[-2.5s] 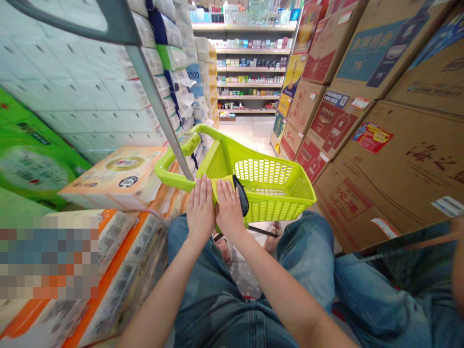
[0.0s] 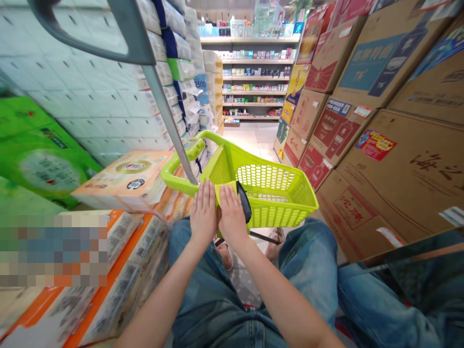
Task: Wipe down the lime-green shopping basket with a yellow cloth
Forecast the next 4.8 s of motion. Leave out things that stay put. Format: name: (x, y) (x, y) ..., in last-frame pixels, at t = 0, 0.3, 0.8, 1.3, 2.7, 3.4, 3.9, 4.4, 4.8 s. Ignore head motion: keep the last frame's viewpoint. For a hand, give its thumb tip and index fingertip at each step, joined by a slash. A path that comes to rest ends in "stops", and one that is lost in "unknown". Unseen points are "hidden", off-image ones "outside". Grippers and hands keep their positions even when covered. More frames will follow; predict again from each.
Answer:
yellow cloth with black backing: (233, 196) (259, 202) (242, 199) (272, 204) (233, 195) (234, 197) (266, 203) (319, 207) (277, 206)
left hand: (215, 205)/(212, 184) (218, 205)/(213, 183) (218, 205)/(212, 183) (219, 205)/(212, 183) (216, 205)/(212, 183) (216, 205)/(213, 183) (243, 212)/(242, 188) (255, 216)/(265, 195) (257, 215)/(264, 195)
right hand: (229, 210)/(223, 188) (253, 218)/(244, 193) (237, 212)/(232, 188) (270, 218)/(263, 196) (227, 210)/(221, 188) (225, 209)/(222, 188) (262, 218)/(256, 196) (316, 225)/(316, 201) (273, 220)/(268, 196)

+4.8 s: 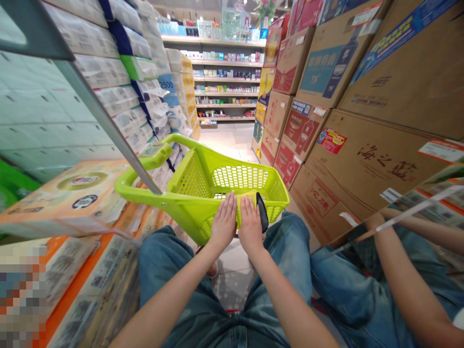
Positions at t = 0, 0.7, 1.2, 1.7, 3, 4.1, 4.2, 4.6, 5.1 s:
yellow cloth with black backing: (251, 206) (266, 205) (284, 204) (250, 207) (286, 202) (261, 204) (253, 205) (288, 203) (252, 205)
left hand: (232, 218)/(237, 196) (234, 220)/(236, 197) (233, 220)/(236, 197) (232, 217)/(236, 197) (242, 217)/(237, 197) stops
right hand: (248, 221)/(241, 198) (261, 221)/(258, 197) (285, 221)/(279, 198) (246, 221)/(239, 199) (286, 221)/(283, 197) (257, 220)/(253, 196) (249, 220)/(243, 198) (290, 221)/(284, 198) (248, 221)/(240, 199)

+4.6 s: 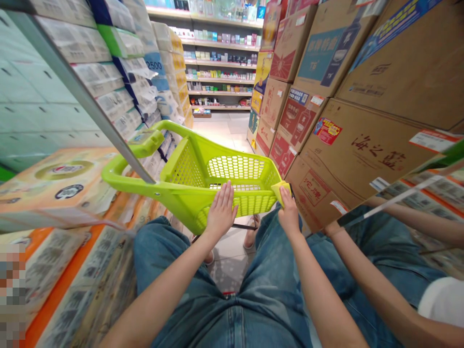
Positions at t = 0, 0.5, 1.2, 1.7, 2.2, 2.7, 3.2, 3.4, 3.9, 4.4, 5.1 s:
yellow cloth with black backing: (283, 192) (248, 195) (249, 194) (281, 193) (261, 194) (252, 195) (283, 191) (271, 194) (280, 193) (250, 195) (247, 194)
right hand: (284, 210)/(279, 187) (244, 210)/(236, 189) (244, 210)/(238, 189) (280, 207)/(275, 187) (265, 209)/(254, 189) (247, 207)/(241, 187) (285, 207)/(279, 187) (267, 207)/(263, 186) (282, 208)/(276, 188) (246, 211)/(237, 190) (242, 209)/(234, 189)

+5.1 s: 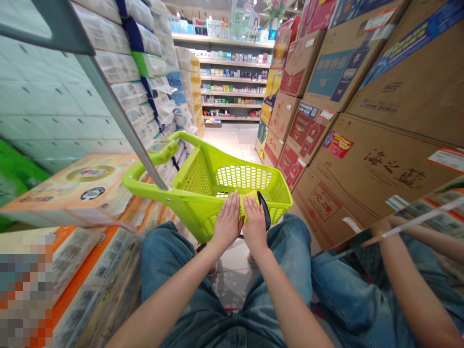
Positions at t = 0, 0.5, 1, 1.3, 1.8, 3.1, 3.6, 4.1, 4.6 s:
yellow cloth with black backing: (254, 205) (287, 205) (279, 204) (276, 205) (282, 204) (255, 206) (291, 206) (268, 205) (270, 206)
right hand: (250, 220)/(242, 199) (285, 218)/(282, 198) (281, 224)/(275, 200) (271, 220)/(270, 198) (288, 225)/(279, 201) (249, 219)/(243, 199) (289, 221)/(287, 200) (270, 223)/(260, 201) (264, 221)/(261, 197)

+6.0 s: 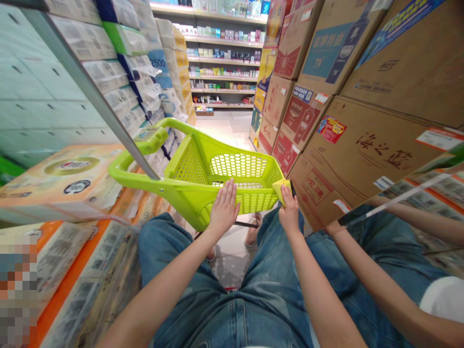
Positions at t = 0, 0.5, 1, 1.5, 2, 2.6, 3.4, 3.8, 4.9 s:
yellow cloth with black backing: (283, 189) (254, 191) (270, 191) (279, 190) (250, 192) (269, 190) (259, 191) (282, 191) (265, 191)
right hand: (284, 207)/(281, 185) (251, 206)/(243, 187) (266, 205)/(263, 184) (280, 207)/(275, 186) (244, 207)/(236, 187) (264, 206)/(260, 184) (254, 207)/(249, 185) (280, 208)/(275, 186) (261, 206)/(257, 185)

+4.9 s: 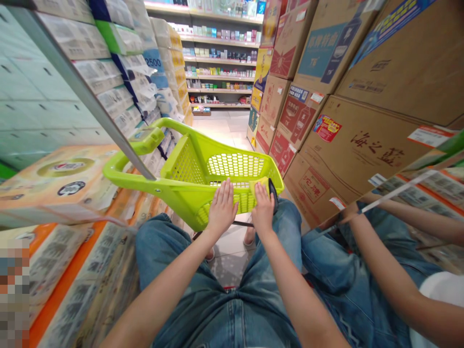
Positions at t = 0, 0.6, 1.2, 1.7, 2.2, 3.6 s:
yellow cloth with black backing: (262, 189) (282, 189) (256, 189) (259, 189) (280, 190) (258, 189)
right hand: (258, 205)/(254, 184) (281, 206)/(279, 185) (256, 206)/(247, 186) (255, 205)/(249, 183) (279, 204)/(275, 184) (258, 206)/(249, 187)

